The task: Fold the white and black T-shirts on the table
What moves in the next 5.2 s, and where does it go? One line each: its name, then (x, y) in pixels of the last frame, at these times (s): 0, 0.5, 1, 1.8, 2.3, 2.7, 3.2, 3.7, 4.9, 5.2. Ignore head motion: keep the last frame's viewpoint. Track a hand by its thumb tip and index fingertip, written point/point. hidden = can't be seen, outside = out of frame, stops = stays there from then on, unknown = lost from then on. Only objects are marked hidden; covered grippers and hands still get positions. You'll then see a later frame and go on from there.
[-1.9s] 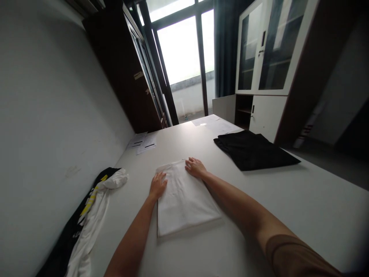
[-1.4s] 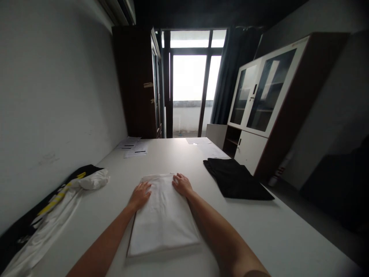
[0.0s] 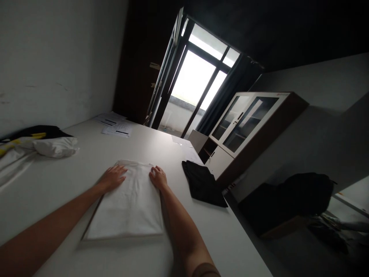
left hand: (125, 177)/(128, 170) (125, 177)/(128, 170) (126, 176)/(129, 170) (126, 176)/(128, 169) (126, 175)/(128, 169) (126, 176)/(128, 169) (127, 176)/(131, 169) (129, 178)/(132, 170) (124, 168)/(125, 160) (132, 180)/(135, 172)

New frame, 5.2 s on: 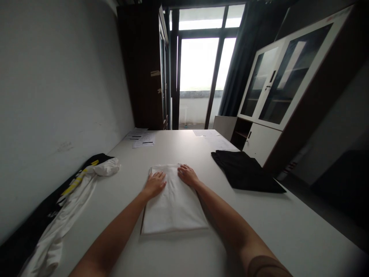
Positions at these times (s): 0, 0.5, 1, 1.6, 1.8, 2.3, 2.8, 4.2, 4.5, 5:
left hand: (166, 183)/(167, 175) (169, 183)/(168, 175) (159, 177)/(155, 171) (155, 176)/(154, 172) stops
right hand: (179, 173)/(177, 170) (179, 173)/(178, 171) (177, 175)/(176, 173) (175, 178)/(171, 173) (176, 176)/(174, 172) (172, 180)/(169, 175) (170, 185)/(166, 186) (166, 199)/(166, 203) (167, 196)/(167, 200) (173, 178)/(171, 180)

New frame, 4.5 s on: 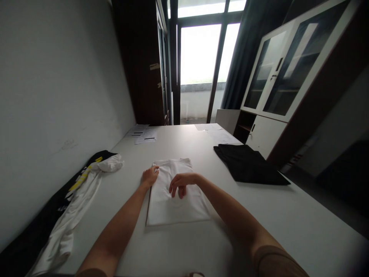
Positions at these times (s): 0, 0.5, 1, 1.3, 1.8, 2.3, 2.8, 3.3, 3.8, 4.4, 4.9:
left hand: (158, 170)/(159, 168) (158, 170)/(159, 168) (157, 170)/(158, 168) (162, 171)/(164, 168) (175, 181)/(177, 173) (178, 183)/(182, 175) (172, 177)/(172, 169) (163, 172)/(162, 165) (161, 171)/(163, 166) (171, 167)/(169, 162) (167, 165)/(164, 161)
right hand: (170, 190)/(170, 194) (176, 173)/(174, 175) (175, 174)/(173, 169) (177, 171)/(176, 166) (185, 166)/(186, 161) (187, 166)/(185, 162) (181, 168)/(180, 163) (179, 171)/(178, 166) (179, 170)/(178, 165) stops

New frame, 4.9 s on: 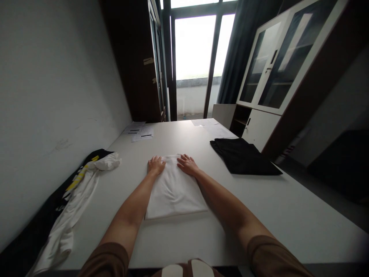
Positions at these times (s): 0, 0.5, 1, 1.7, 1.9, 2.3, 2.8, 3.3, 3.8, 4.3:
folded white T-shirt: (174, 186) (174, 186) (174, 186) (174, 186) (174, 186) (167, 182) (167, 183) (193, 171) (226, 145) (244, 157)
left hand: (164, 161)/(161, 157) (175, 176)/(176, 167) (178, 198)/(182, 186) (155, 178)/(156, 170) (154, 177)/(154, 169) (153, 177)/(153, 169) (151, 176)/(151, 170) (170, 179)/(172, 171) (173, 181)/(176, 176) (173, 179)/(176, 179)
right hand: (178, 164)/(177, 159) (179, 163)/(179, 158) (183, 161)/(182, 156) (182, 161)/(184, 158) (183, 161)/(185, 158) (177, 164)/(179, 161) (176, 165)/(173, 159) (192, 147)/(190, 140) (224, 124)/(223, 119) (254, 150)/(257, 148)

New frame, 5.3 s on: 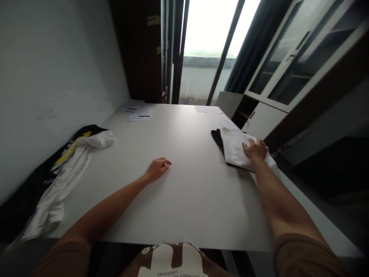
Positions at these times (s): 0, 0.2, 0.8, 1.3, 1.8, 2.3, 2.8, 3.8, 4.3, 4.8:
crumpled white T-shirt: (73, 169) (73, 169) (76, 161) (118, 167) (172, 179) (172, 180) (171, 179) (165, 178) (162, 178) (160, 182)
left hand: (169, 165)/(172, 166) (166, 165)/(169, 165) (89, 160)/(85, 158) (150, 160)/(151, 157) (171, 161)/(173, 159) (170, 151)/(172, 147) (160, 145)/(157, 144) (154, 142)/(152, 143) (154, 139)/(157, 143) (158, 143)/(159, 144)
right hand: (243, 145)/(247, 142) (228, 148)/(229, 146) (222, 146)/(221, 144) (185, 147)/(184, 143) (182, 147)/(183, 142) (178, 145)/(178, 145) (180, 153)/(177, 149) (180, 148)/(182, 148) (178, 153)/(178, 151) (179, 147)/(182, 150)

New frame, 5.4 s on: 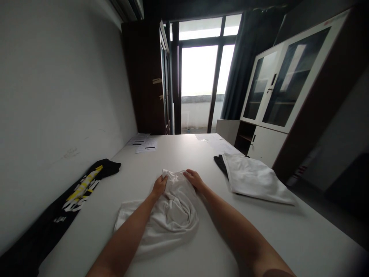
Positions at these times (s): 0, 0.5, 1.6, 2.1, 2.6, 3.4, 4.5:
crumpled white T-shirt: (167, 211) (163, 210) (168, 209) (163, 209) (163, 207) (168, 197) (159, 187)
left hand: (169, 177)/(169, 177) (156, 171)/(158, 171) (172, 181)/(173, 179) (163, 171)/(166, 174) (158, 170)/(163, 172) (164, 172)/(168, 173) (142, 162)/(143, 157)
right hand: (184, 173)/(186, 177) (183, 182)/(182, 179) (188, 169)/(188, 169) (183, 178)/(181, 178) unknown

